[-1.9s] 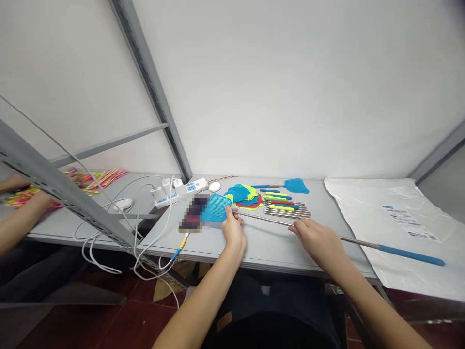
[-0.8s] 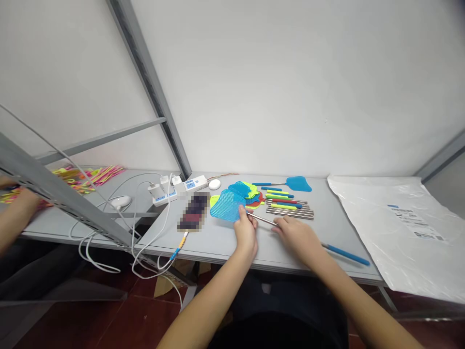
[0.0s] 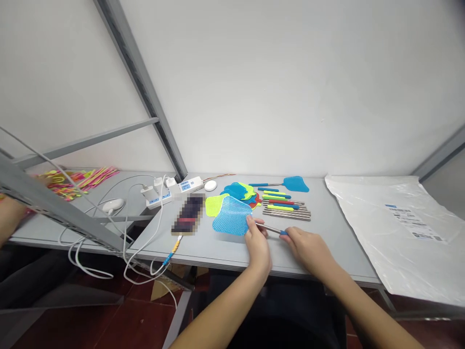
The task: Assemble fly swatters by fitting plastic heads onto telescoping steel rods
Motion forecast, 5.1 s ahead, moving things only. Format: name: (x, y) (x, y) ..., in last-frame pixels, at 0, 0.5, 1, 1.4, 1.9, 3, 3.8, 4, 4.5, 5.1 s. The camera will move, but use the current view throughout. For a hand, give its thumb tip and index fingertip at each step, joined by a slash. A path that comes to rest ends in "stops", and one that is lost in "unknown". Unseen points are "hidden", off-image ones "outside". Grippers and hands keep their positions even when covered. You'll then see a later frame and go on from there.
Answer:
blue fly swatter: (263, 227) (261, 218) (265, 207) (270, 196) (269, 190) (278, 177) stops
left hand: (246, 217)/(259, 223) (253, 211)/(264, 213) (236, 198)/(242, 197) (244, 189)/(242, 187) (234, 186)/(238, 179) (272, 177)/(272, 180) (266, 181)/(267, 180) (267, 180)/(268, 178) (255, 224)/(258, 214) (258, 228)/(247, 213)
right hand: (285, 236)/(292, 240) (279, 227)/(283, 231) (298, 215)/(294, 215) (304, 202)/(296, 201) (301, 204)/(296, 203) (309, 179)/(295, 175) (300, 187)/(296, 179) (297, 187)/(296, 179) (311, 221)/(315, 202) (305, 235)/(317, 219)

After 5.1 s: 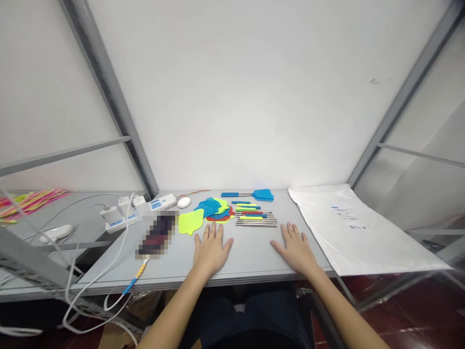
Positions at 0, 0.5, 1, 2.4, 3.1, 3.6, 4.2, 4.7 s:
neon green swatter head: (190, 222) (190, 222) (190, 222) (190, 222) (190, 222) (192, 223) (234, 233) (228, 239)
neon green handle grip: (251, 218) (251, 218) (251, 218) (251, 218) (251, 218) (248, 217) (268, 232) (264, 232)
right hand: (273, 241)/(283, 225) (273, 243)/(283, 226) (274, 243)/(283, 226) (268, 215)/(266, 215) (256, 218)/(256, 219) (256, 218)/(255, 221) (270, 231)/(265, 231) (268, 228)/(267, 232)

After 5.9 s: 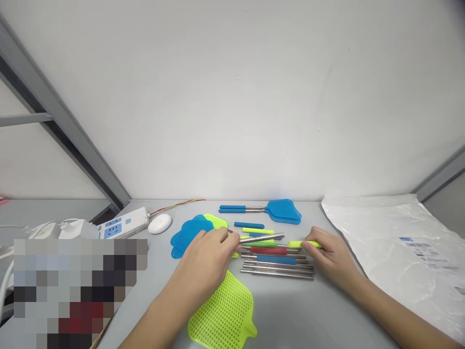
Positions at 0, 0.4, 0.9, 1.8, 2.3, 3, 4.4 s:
neon green handle grip: (305, 244) (305, 242) (306, 245) (294, 264) (291, 271) stops
telescoping steel rod: (260, 238) (263, 246) (266, 246) (268, 262) (268, 269) (265, 267) (252, 266)
left hand: (232, 246)/(233, 251) (236, 251)/(236, 257) (237, 251)/(237, 257) (258, 264)/(255, 275) (262, 271)/(260, 283) (262, 265)/(259, 273) (249, 272)/(249, 272)
right hand: (303, 241)/(308, 251) (303, 239)/(308, 251) (303, 241)/(309, 253) (290, 262)/(297, 269) (286, 270)/(302, 279) (282, 268)/(292, 276) (292, 274)/(291, 269)

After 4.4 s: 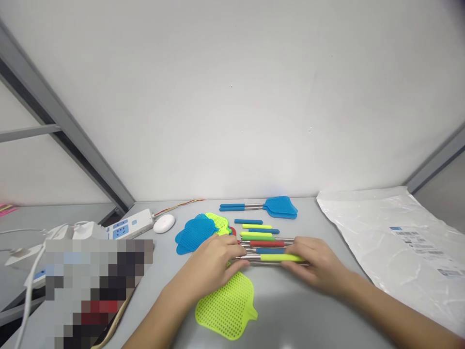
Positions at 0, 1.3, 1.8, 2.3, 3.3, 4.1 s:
blue fly swatter: (262, 206) (262, 206) (262, 206) (258, 206) (279, 229) (291, 242)
neon green handle grip: (283, 258) (312, 307) (303, 297) (285, 277) stops
telescoping steel rod: (251, 257) (267, 285) (264, 281) (268, 288) (259, 268) (259, 268)
left hand: (248, 262)/(248, 262) (257, 301)/(254, 287) (249, 278)/(239, 275) (279, 310)/(262, 288) (237, 234)/(234, 230) (245, 249)/(236, 264)
right hand: (288, 263)/(287, 258) (326, 295)/(322, 291) (319, 293)/(316, 284) (260, 205)/(261, 207) (279, 230)/(277, 234) (292, 242)/(289, 246)

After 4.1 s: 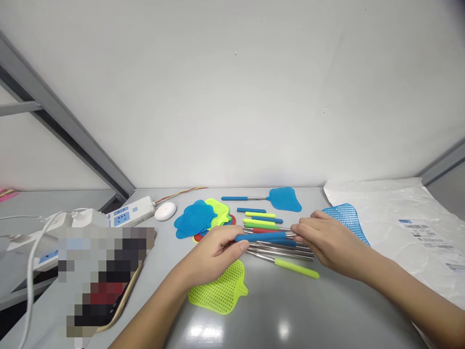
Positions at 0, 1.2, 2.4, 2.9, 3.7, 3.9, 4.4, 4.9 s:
blue fly swatter: (296, 235) (285, 255) (285, 200) (286, 206) (288, 219) (283, 244) (279, 257) (276, 265)
left hand: (249, 242)/(239, 255) (207, 205)/(238, 231) (227, 205)/(228, 210) (243, 196)/(239, 197) (245, 236)/(247, 236) (194, 206)/(234, 211) (196, 204)/(231, 219) (208, 208)/(232, 238)
right hand: (298, 235)/(295, 238) (277, 257)/(285, 269) (276, 201)/(274, 206) (278, 206)/(277, 209) (267, 228)/(270, 224) (267, 245)/(279, 249) (263, 258)/(276, 268) (266, 264)/(279, 275)

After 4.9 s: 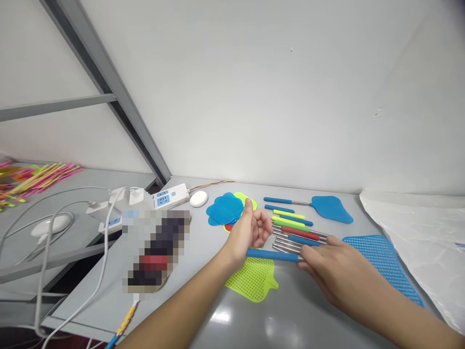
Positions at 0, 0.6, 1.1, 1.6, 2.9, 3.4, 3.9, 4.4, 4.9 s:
blue fly swatter: (320, 261) (327, 266) (331, 267) (320, 236) (294, 196) (301, 193) (300, 192) (300, 196) (303, 193)
left hand: (248, 198)/(269, 229) (250, 204)/(257, 239) (251, 205)/(258, 240) (242, 198)/(250, 225) (285, 242)/(273, 252) (289, 243)/(285, 249) (275, 188)/(273, 191) (283, 195)/(276, 195) (283, 196)/(282, 190)
right hand: (302, 260)/(315, 273) (303, 266)/(315, 276) (299, 269)/(313, 276) (297, 237)/(310, 243) (291, 197)/(285, 197) (330, 224)/(323, 225) (332, 220)/(324, 217) (331, 219)/(325, 218) (331, 222)/(322, 223)

